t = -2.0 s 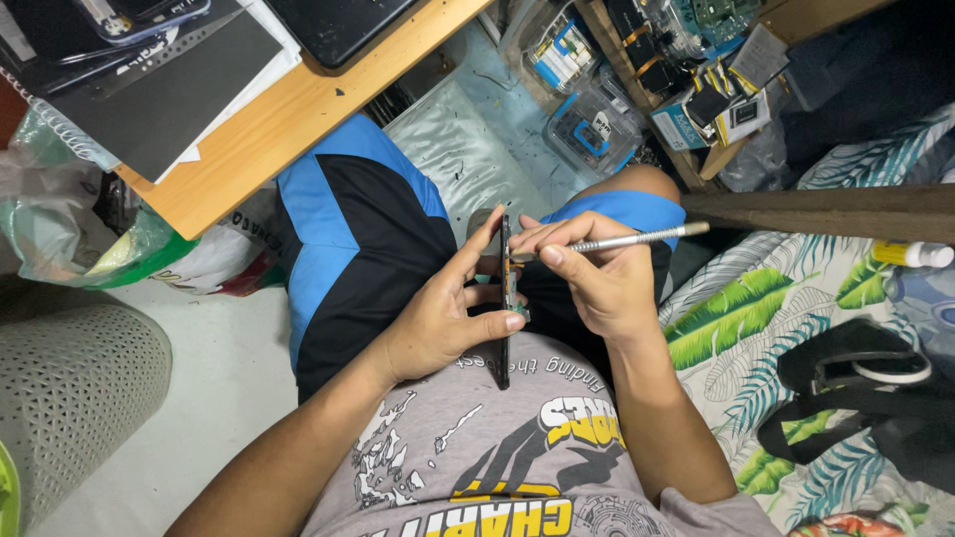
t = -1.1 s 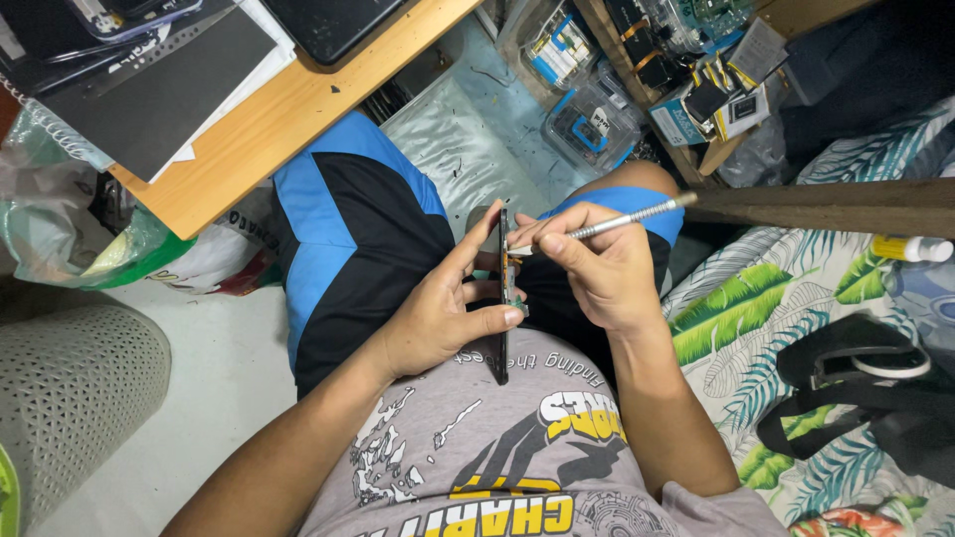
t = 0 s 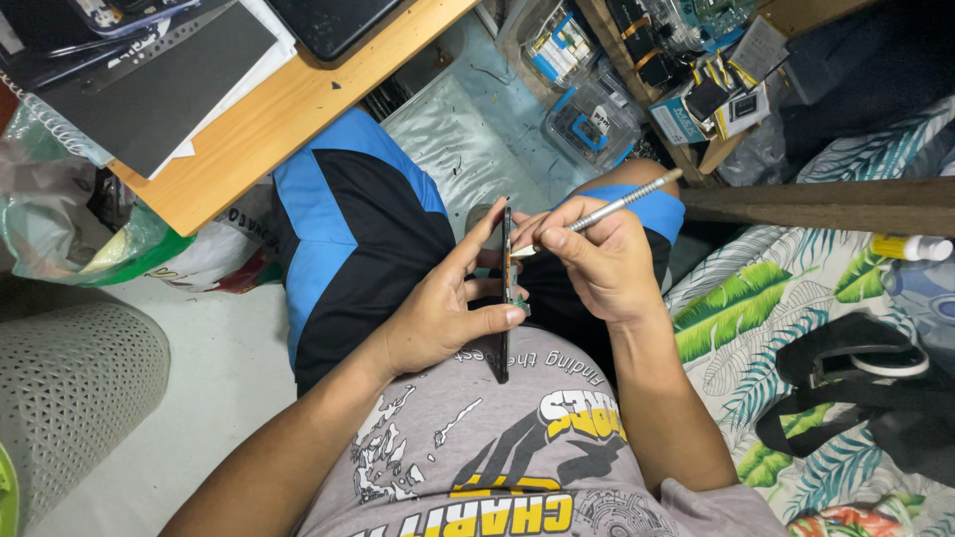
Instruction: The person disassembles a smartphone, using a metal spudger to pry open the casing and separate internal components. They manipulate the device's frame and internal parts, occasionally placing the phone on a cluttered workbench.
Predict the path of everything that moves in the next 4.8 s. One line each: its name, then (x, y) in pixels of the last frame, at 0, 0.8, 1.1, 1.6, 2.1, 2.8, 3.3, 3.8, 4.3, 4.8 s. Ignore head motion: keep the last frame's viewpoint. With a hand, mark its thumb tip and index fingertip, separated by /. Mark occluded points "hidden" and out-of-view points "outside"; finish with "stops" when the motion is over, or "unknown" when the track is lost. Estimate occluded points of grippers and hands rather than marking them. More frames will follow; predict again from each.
metal spudger with blade tip: (598, 215) (587, 215) (588, 215) (585, 213) (584, 215) (595, 223) (568, 230) (641, 244) (624, 287) (625, 247)
phone frame with green sticker: (507, 292) (505, 293) (504, 293) (504, 293) (506, 294) (500, 283) (497, 279) (496, 279) (497, 276) (497, 295)
left hand: (521, 317)/(503, 201) (517, 316)/(502, 203) (517, 317)/(504, 204) (515, 318)/(504, 204) (516, 320)/(505, 206) (515, 318)/(488, 193) (512, 312)/(483, 192) (510, 302)/(476, 186) (509, 306)/(473, 184) (509, 328)/(497, 199)
right hand: (551, 236)/(547, 236) (554, 231)/(546, 235) (553, 233)/(544, 235) (552, 232)/(542, 233) (554, 233)/(543, 237) (562, 239)/(543, 220) (518, 263)/(516, 259) (614, 245)/(576, 235) (546, 278)/(558, 263) (551, 259)/(562, 244)

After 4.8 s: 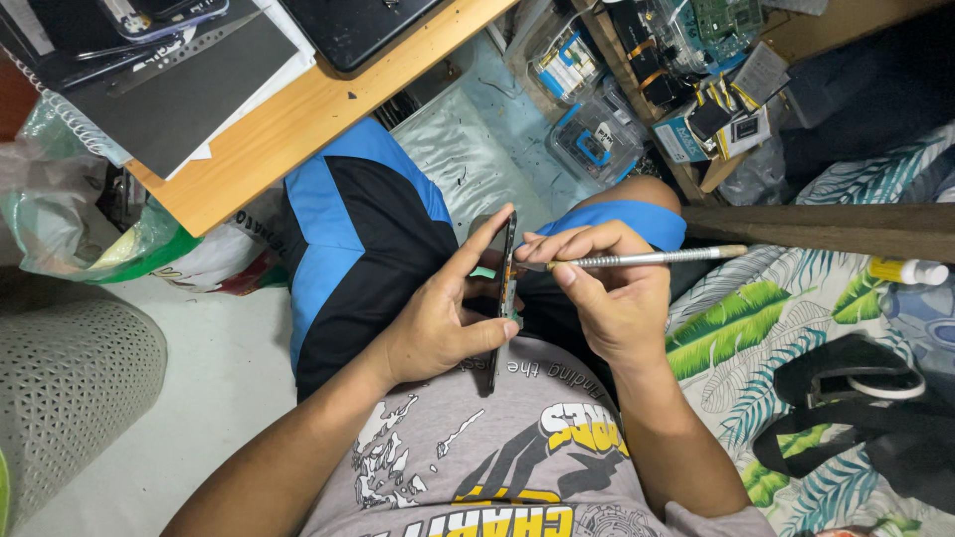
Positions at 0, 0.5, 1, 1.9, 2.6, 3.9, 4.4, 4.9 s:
metal spudger with blade tip: (631, 260) (626, 261) (623, 258) (622, 245) (628, 241) (634, 240) (633, 232) (622, 236)
left hand: (514, 336)/(506, 208) (516, 336)/(507, 211) (516, 337)/(509, 212) (515, 329)/(523, 215) (510, 319)/(522, 238) (513, 329)/(535, 260) stops

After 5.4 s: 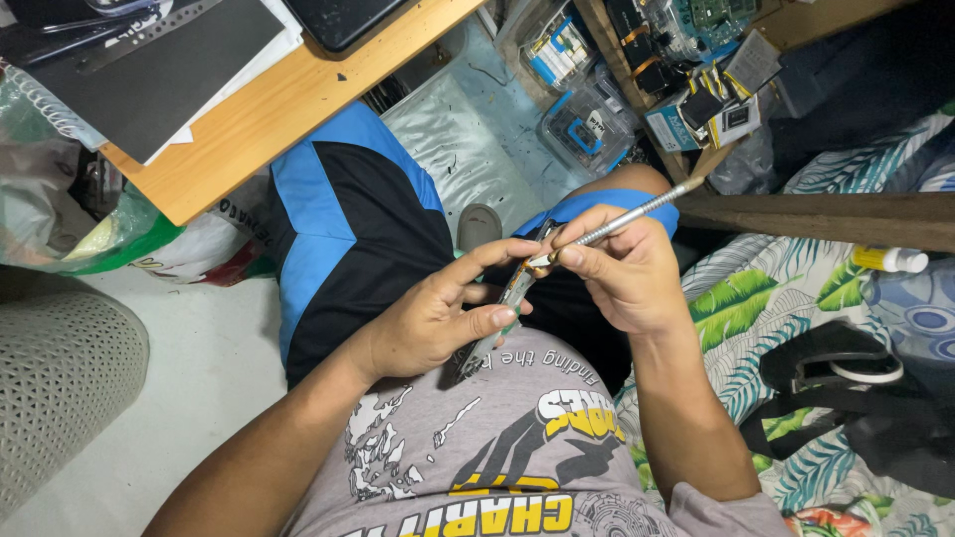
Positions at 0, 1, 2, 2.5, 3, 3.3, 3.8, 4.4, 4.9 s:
metal spudger with blade tip: (616, 224) (620, 228) (634, 262) (620, 257) (607, 252) (599, 249) (595, 249) (617, 275) (613, 279)
left hand: (512, 317)/(536, 248) (508, 313)/(535, 246) (505, 310)/(528, 242) (503, 310)/(520, 240) stops
right hand: (568, 253)/(566, 243) (569, 254)/(567, 247) (562, 273)/(564, 259) (557, 269)/(557, 256) (555, 262)/(551, 253) (557, 257)/(548, 251) (558, 257)/(547, 251) (555, 276)/(556, 263) (553, 280)/(556, 265)

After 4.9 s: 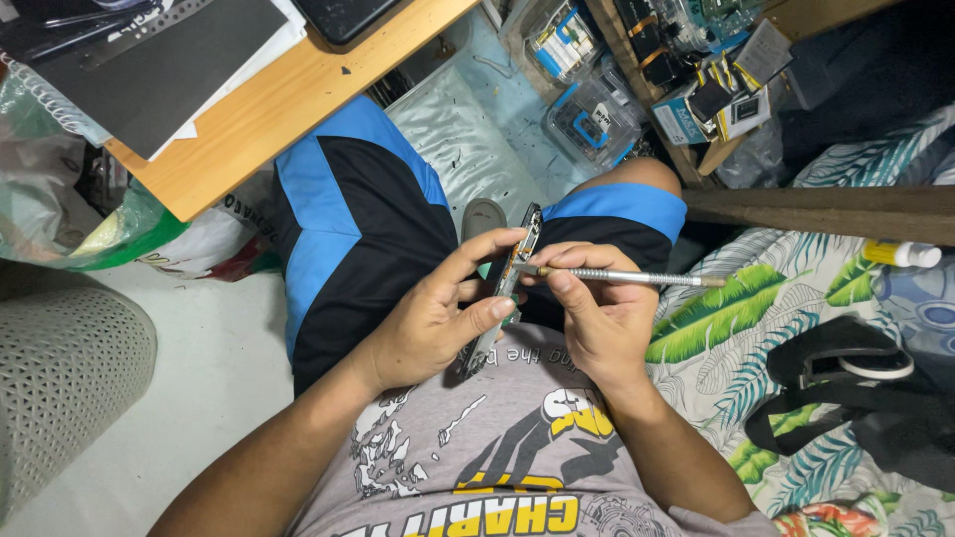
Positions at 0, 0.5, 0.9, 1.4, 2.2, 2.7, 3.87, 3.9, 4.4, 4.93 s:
metal spudger with blade tip: (619, 277) (621, 280) (617, 281) (618, 283) (611, 276) (610, 269) (602, 220) (603, 218) (599, 38) outside
phone frame with green sticker: (501, 292) (501, 292) (500, 289) (501, 286) (502, 287) (502, 289) (496, 293) (496, 293) (477, 280) (451, 265)
small orange flex cable strip: (521, 252) (522, 253) (515, 252) (514, 248) (515, 251) (520, 254) (519, 248) (519, 248) (520, 65) outside
left hand: (507, 309)/(520, 235) (507, 307)/(520, 236) (503, 299)/(516, 230) (500, 295)/(509, 228) (503, 296)/(512, 226) (503, 298)/(513, 229) (501, 304)/(500, 217) (500, 303)/(497, 215) (473, 279)/(460, 193) (441, 264)/(432, 184)
right hand: (558, 278)/(561, 263) (560, 277)/(563, 264) (551, 279)/(551, 267) (549, 278)/(551, 263) (544, 276)/(544, 266) (553, 277)/(550, 267) (541, 249)/(537, 246) (542, 249)/(538, 246) (535, 78)/(542, 80) outside

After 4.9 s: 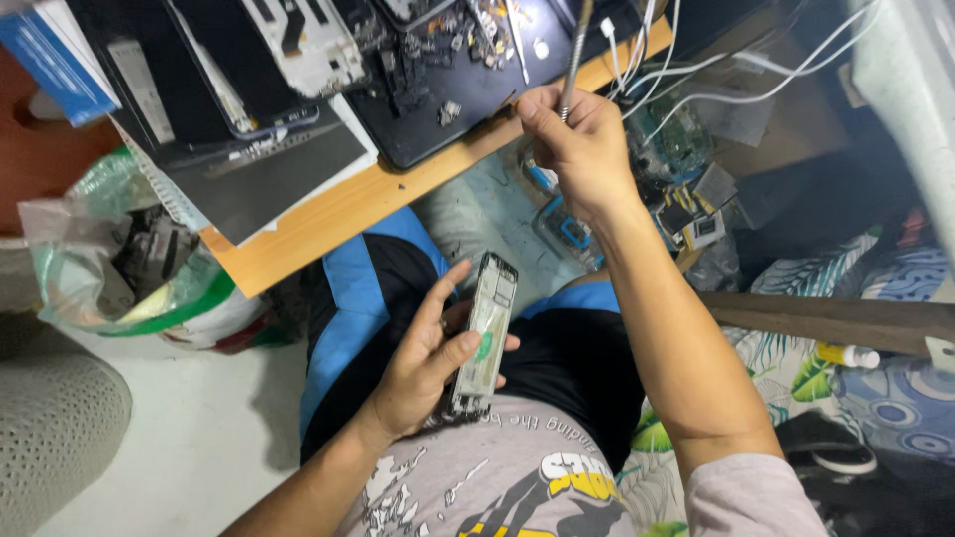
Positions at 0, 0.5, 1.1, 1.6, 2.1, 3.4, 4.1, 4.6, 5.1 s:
metal spudger with blade tip: (573, 67) (589, 112) (514, 32) outside hidden (540, 273) (530, 267) (526, 275) (524, 275)
phone frame with green sticker: (483, 334) (478, 325) (459, 318) (436, 282) (425, 253) (75, 199) (127, 243) hidden hidden
phone screen assembly with orange ribbon: (306, 37) (306, 37) (306, 37) (306, 37) (306, 37) (306, 37) (306, 37) outside (288, 3)
small orange flex cable strip: (515, 101) (525, 150) hidden hidden hidden hidden hidden hidden hidden
left hand: (479, 333)/(467, 262) (462, 317)/(464, 253) (435, 312)/(458, 258) (393, 273)/(442, 238) (376, 247)/(439, 220) (45, 246)/(32, 213) (51, 132)/(11, 115) (329, 91)/(327, 65) (324, 90)/(313, 90)
right hand: (527, 103)/(525, 112) (535, 153)/(534, 154) (527, 45)/(533, 39) (526, 2)/outside (563, 37)/(567, 39) (504, 297)/(495, 276) (496, 293)/(485, 285) (495, 299)/(486, 295) (492, 301)/(481, 296)

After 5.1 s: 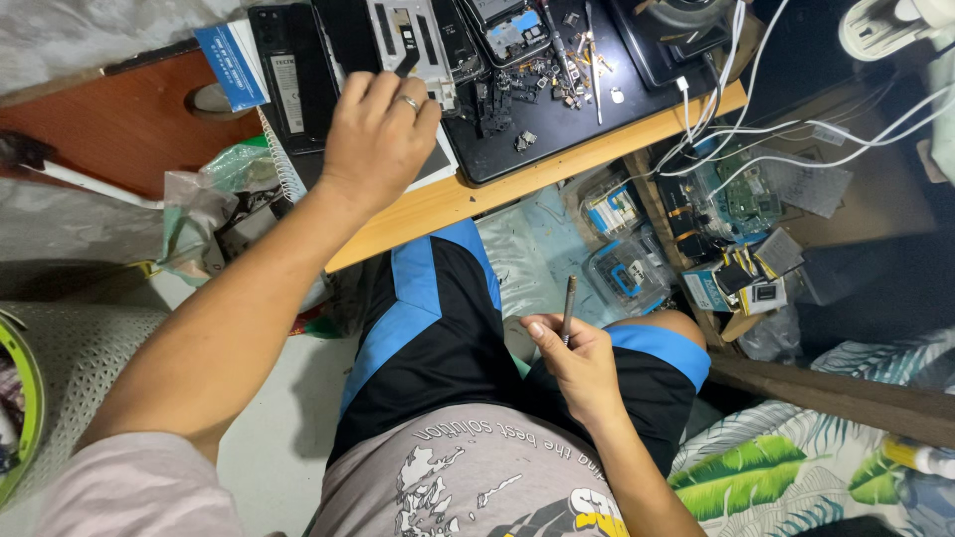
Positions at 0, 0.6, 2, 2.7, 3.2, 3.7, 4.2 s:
metal spudger with blade tip: (569, 310) (581, 300) (650, 360) (606, 265) (572, 328) (544, 445) (643, 361)
phone screen assembly with orange ribbon: (410, 45) (416, 112) (552, 280) (554, 279) (534, 266) (525, 239) (523, 231)
left hand: (423, 118)/(414, 117) (348, 126)/(334, 104) (507, 224)/(585, 241) (519, 229)/(583, 247) (499, 218)/(562, 234) (479, 190)/(553, 203) (472, 183)/(549, 186)
right hand: (534, 329)/(523, 323) (546, 316)/(538, 303) (629, 371)/(621, 368) (585, 264)/(588, 258) (576, 288)/(587, 284) (551, 387)/(554, 382) (597, 329)/(595, 325)

